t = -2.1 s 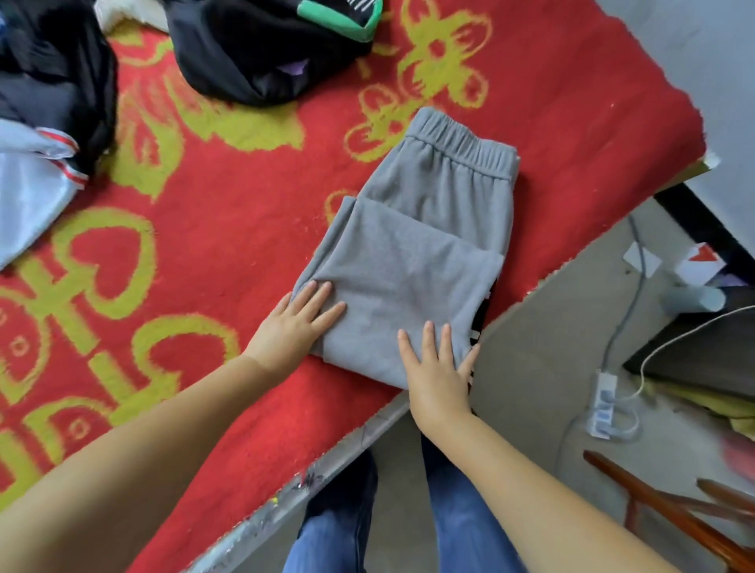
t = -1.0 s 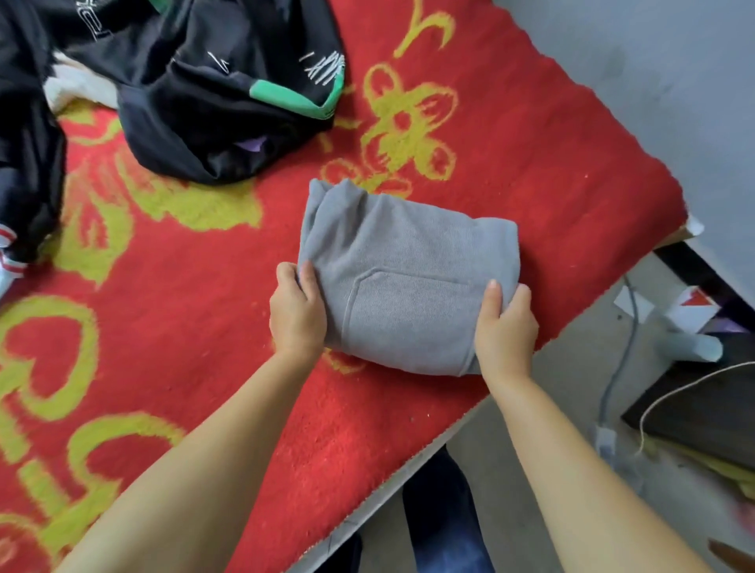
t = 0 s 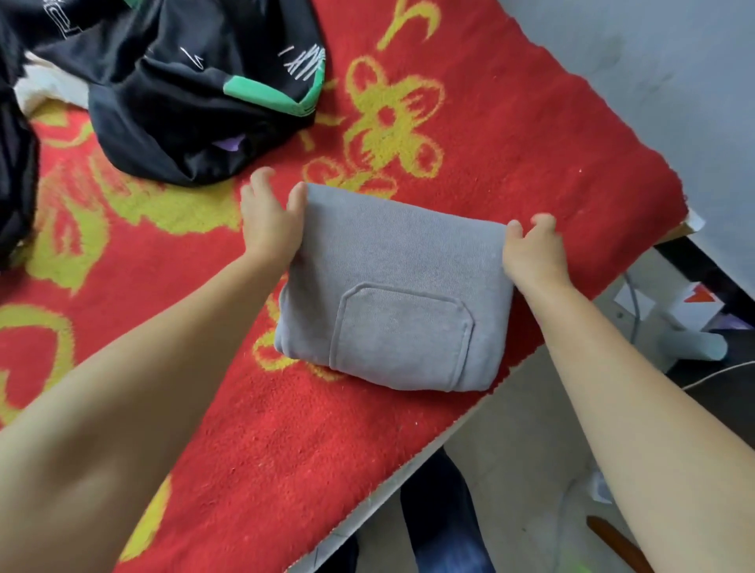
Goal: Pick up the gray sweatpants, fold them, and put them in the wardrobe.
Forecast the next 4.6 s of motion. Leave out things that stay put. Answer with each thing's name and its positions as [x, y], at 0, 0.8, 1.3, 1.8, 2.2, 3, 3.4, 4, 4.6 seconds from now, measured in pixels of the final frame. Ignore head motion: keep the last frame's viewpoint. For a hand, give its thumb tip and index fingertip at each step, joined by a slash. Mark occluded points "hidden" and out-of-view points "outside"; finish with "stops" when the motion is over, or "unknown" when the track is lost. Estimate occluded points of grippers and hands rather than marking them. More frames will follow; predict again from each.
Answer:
gray sweatpants: [396, 289] [403, 245] [101, 281] hidden hidden hidden hidden outside outside
left hand: [298, 187]/[280, 181] [350, 304]/[378, 264] outside unknown
right hand: [517, 221]/[536, 220] [441, 297]/[411, 249] [197, 328]/[26, 236] unknown

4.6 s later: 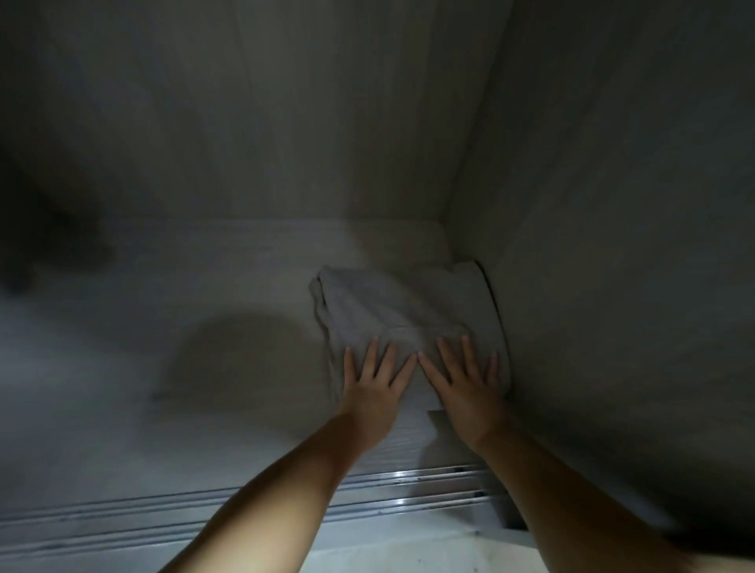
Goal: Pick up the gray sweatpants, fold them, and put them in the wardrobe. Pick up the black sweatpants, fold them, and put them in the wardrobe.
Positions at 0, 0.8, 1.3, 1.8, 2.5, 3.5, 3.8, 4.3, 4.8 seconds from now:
gray sweatpants: [410, 331] [447, 308] [447, 308] hidden hidden hidden hidden hidden hidden
left hand: [390, 412]/[402, 367] outside unknown
right hand: [445, 422]/[425, 366] outside unknown

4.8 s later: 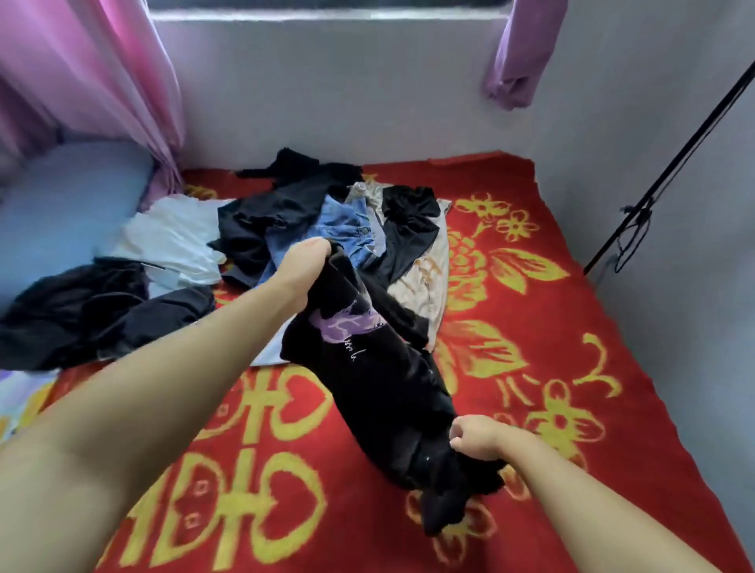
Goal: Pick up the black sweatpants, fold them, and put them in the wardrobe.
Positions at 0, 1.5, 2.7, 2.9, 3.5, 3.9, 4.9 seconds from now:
black sweatshirt with green print: [383, 384] [269, 375] [299, 344] [346, 343] [332, 333] [288, 305] [267, 306]
left hand: [326, 257]/[335, 255] outside/[247, 55] [269, 147]/[268, 106] [174, 139]/[211, 179] outside outside unknown
right hand: [453, 436]/[456, 435] [257, 200]/[250, 184] [255, 18]/[227, 40] [349, 6]/[336, 33] [183, 188]/[245, 150] [515, 173]/[476, 193] unknown

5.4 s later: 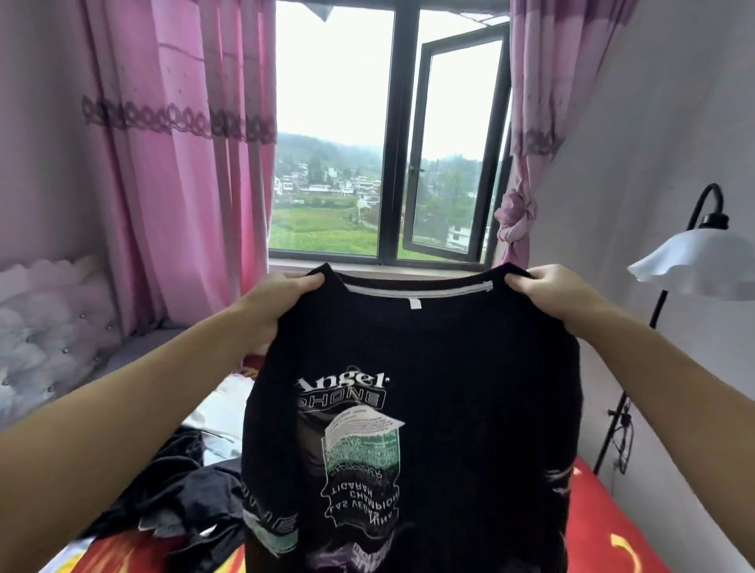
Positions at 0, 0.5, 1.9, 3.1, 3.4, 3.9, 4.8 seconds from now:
black sweatshirt with green print: [413, 431] [387, 432] [433, 447] outside outside outside outside
left hand: [331, 281]/[333, 294] [406, 282]/[421, 287] [379, 299]/[373, 303] outside outside outside outside
right hand: [502, 276]/[500, 293] [405, 267]/[393, 281] [522, 382]/[513, 386] outside outside outside outside

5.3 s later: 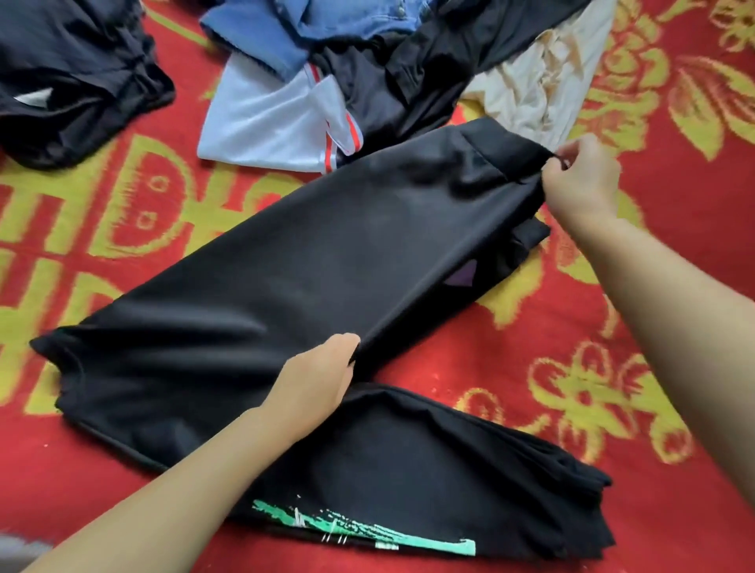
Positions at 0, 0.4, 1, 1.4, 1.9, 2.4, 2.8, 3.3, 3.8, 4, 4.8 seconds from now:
black sweatshirt with green print: [313, 325] [313, 332] [313, 335] [284, 316] [310, 285] [315, 287] [257, 346] [318, 319] [324, 320] [285, 423] [300, 415]
left hand: [347, 356]/[350, 346] [365, 410]/[366, 358] [237, 496]/[289, 457] [202, 474]/[225, 476] [125, 361]/[106, 319] [63, 350]/[77, 345] outside [167, 377]/[234, 338] [181, 372]/[238, 358] [137, 521]/[188, 515] [223, 315]/[224, 335]
right hand: [565, 159]/[563, 155] [448, 277]/[444, 237] [546, 501]/[559, 501] [621, 298]/[642, 284] [250, 410]/[247, 333] [205, 418]/[175, 372] [180, 476]/[161, 443] [198, 474]/[235, 409] [266, 459]/[254, 393] outside/[239, 528] [410, 384]/[410, 394]

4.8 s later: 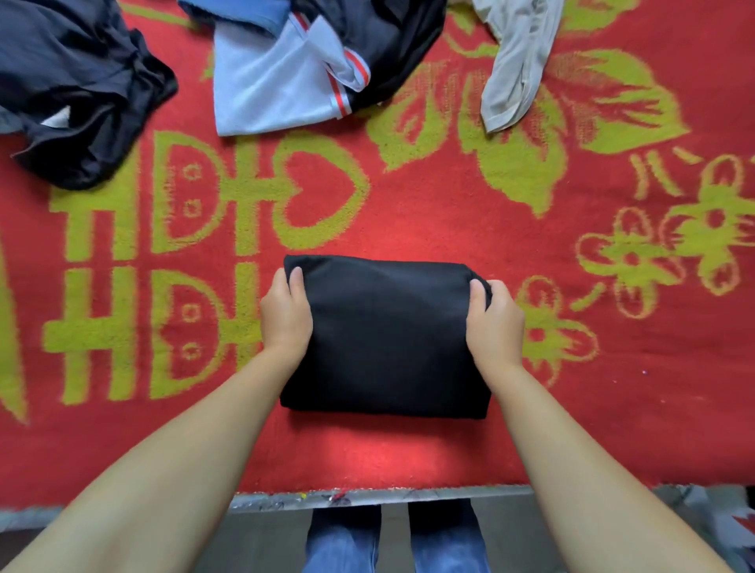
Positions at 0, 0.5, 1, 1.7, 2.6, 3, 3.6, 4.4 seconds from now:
black sweatshirt with green print: [387, 337] [390, 332] [391, 312] outside outside outside outside outside
left hand: [293, 270]/[298, 289] [365, 415]/[378, 343] [324, 365]/[367, 318] outside unknown
right hand: [476, 283]/[476, 295] [395, 423]/[390, 340] [431, 364]/[389, 318] [135, 524]/outside unknown

